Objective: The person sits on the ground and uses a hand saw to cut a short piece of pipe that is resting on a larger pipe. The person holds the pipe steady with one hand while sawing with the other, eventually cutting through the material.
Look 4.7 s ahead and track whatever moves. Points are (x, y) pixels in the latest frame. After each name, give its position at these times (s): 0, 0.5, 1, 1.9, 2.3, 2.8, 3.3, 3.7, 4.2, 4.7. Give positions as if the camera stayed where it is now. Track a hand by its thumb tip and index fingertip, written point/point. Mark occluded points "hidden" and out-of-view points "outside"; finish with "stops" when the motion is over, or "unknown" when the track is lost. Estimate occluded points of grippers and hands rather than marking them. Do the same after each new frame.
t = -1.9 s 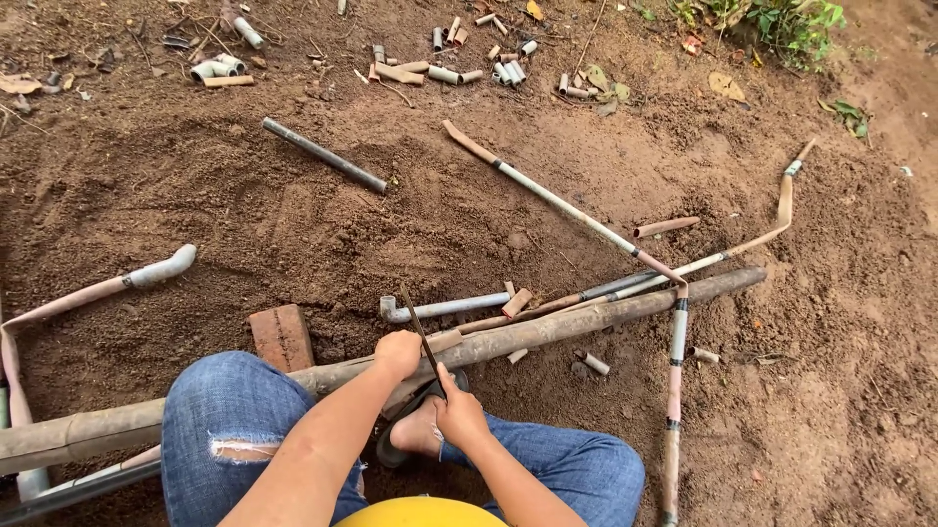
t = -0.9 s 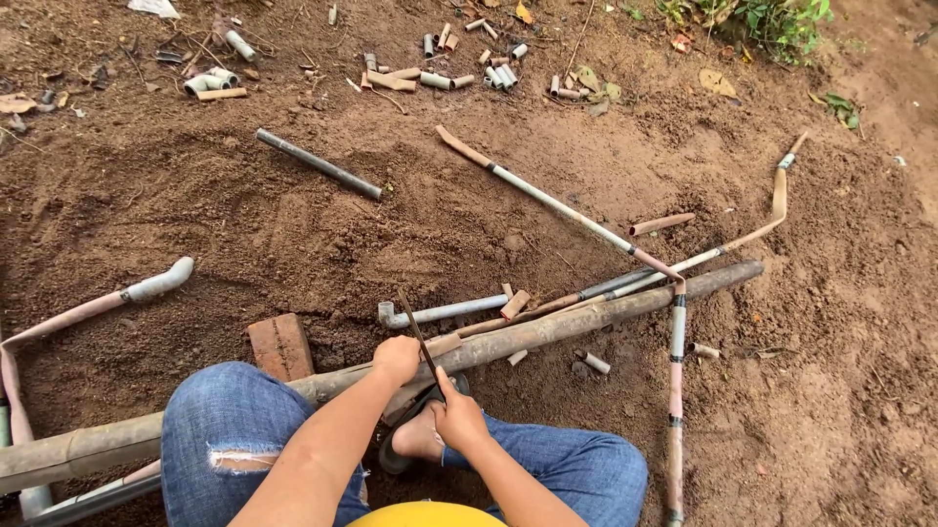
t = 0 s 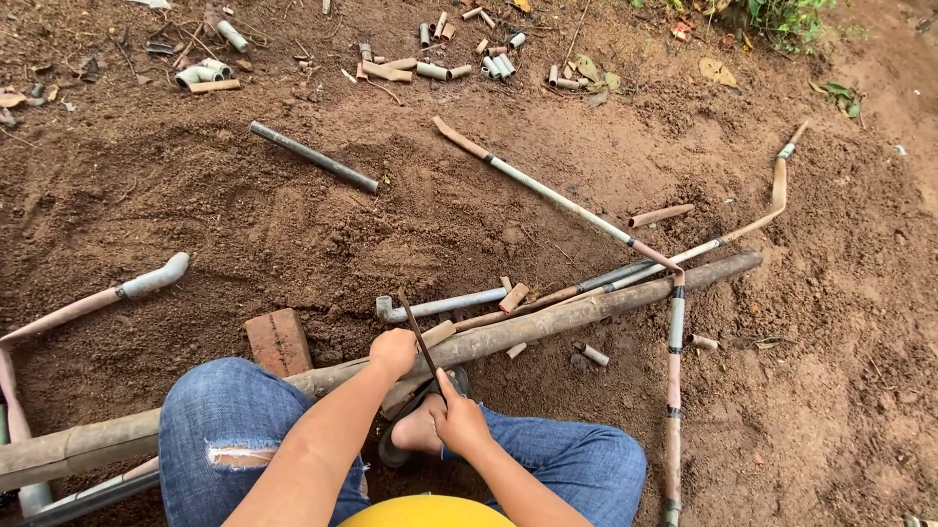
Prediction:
small hand saw with dark blade: (422, 346) (425, 351) (426, 351) (431, 358) (426, 350) (427, 352) (439, 355) (441, 353) (445, 343) (441, 339)
right hand: (438, 414)/(441, 369) (440, 418)/(444, 373) (442, 421)/(447, 377) (450, 424)/(451, 381) (442, 410)/(442, 369) (448, 415)/(449, 374) (448, 423)/(457, 381) (450, 421)/(458, 378) (461, 413)/(464, 374) (457, 401)/(461, 366)

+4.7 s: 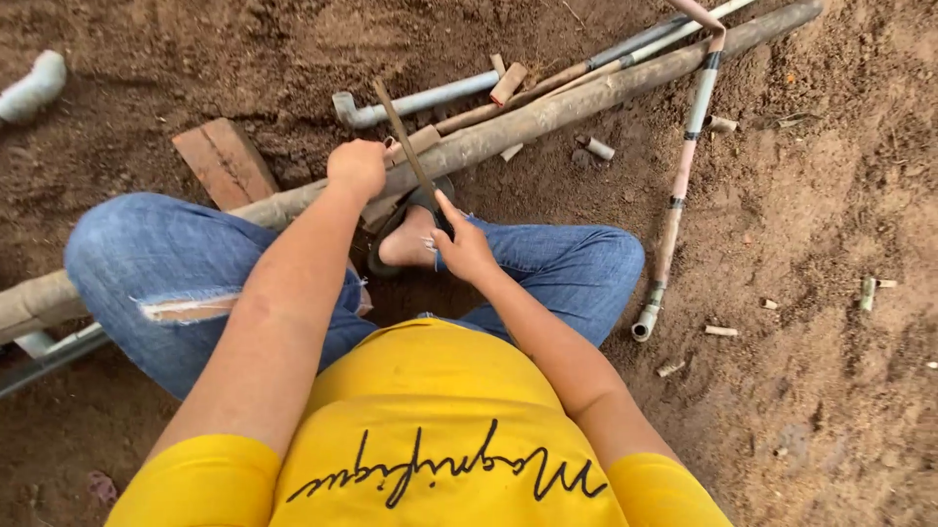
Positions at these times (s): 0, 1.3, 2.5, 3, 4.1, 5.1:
small hand saw with dark blade: (413, 158) (393, 163) (391, 162) (394, 165) (398, 175) (394, 164)
right hand: (439, 230)/(441, 190) (427, 236)/(421, 194) (433, 235)/(425, 194) (433, 240)/(427, 199) (441, 246)/(434, 209) (428, 242)/(423, 201)

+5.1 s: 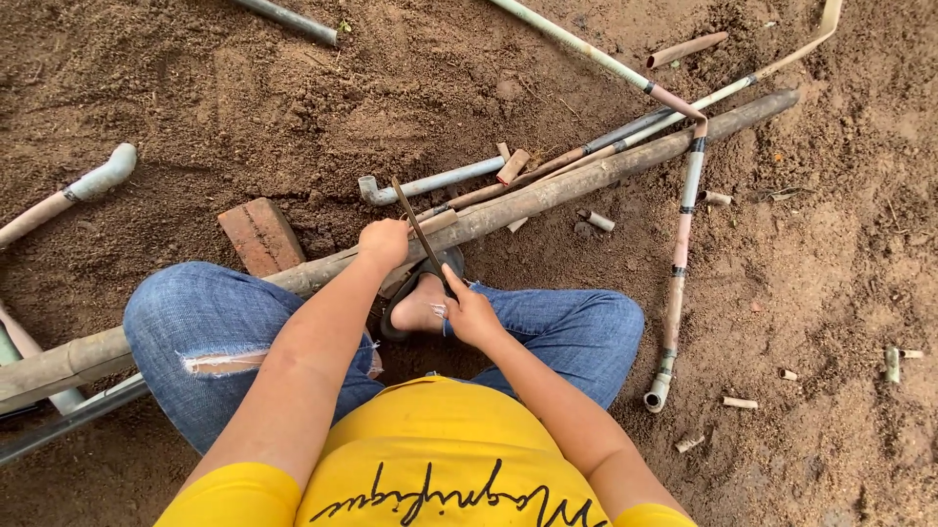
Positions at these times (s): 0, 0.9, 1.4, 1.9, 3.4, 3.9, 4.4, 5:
short tan pipe piece: (422, 227) (426, 232) (427, 243) (422, 240) (420, 247) stops
left hand: (403, 234)/(401, 239) (407, 239)/(401, 247) (405, 249)/(401, 258) (400, 249)/(397, 257) (396, 252)/(392, 260) stops

